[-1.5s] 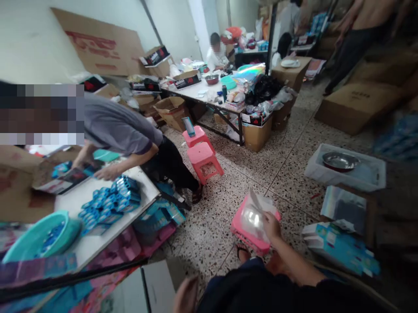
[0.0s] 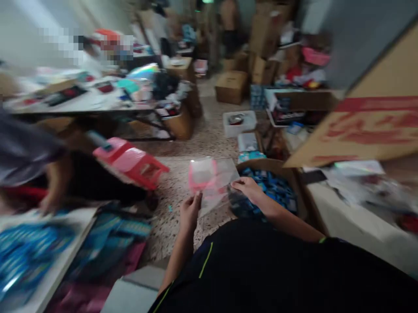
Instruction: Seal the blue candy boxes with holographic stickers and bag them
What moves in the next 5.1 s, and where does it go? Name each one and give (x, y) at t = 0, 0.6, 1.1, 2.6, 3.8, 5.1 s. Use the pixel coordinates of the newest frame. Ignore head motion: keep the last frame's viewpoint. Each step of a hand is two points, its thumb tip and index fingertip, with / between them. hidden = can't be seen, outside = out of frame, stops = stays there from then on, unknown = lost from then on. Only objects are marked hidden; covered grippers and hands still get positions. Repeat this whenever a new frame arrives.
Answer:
clear plastic bag: (217, 184) (308, 186) (286, 185) (279, 201) (253, 215) (312, 249)
left hand: (202, 193)/(203, 197) (291, 171)/(293, 169) (263, 171)/(262, 170) (274, 179)/(271, 176) (250, 209)/(250, 200) (346, 303)/(352, 300)
right hand: (230, 186)/(233, 187) (335, 194)/(327, 196) (310, 196)/(305, 199) unknown

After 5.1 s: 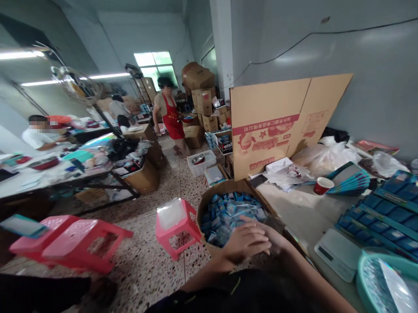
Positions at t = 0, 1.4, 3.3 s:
clear plastic bag: (240, 224) (309, 259) (298, 219)
left hand: (268, 253)/(271, 248) (287, 228)/(289, 229) (281, 201)/(283, 204)
right hand: (252, 226)/(243, 220) (292, 230)/(285, 222) (318, 237)/(306, 234)

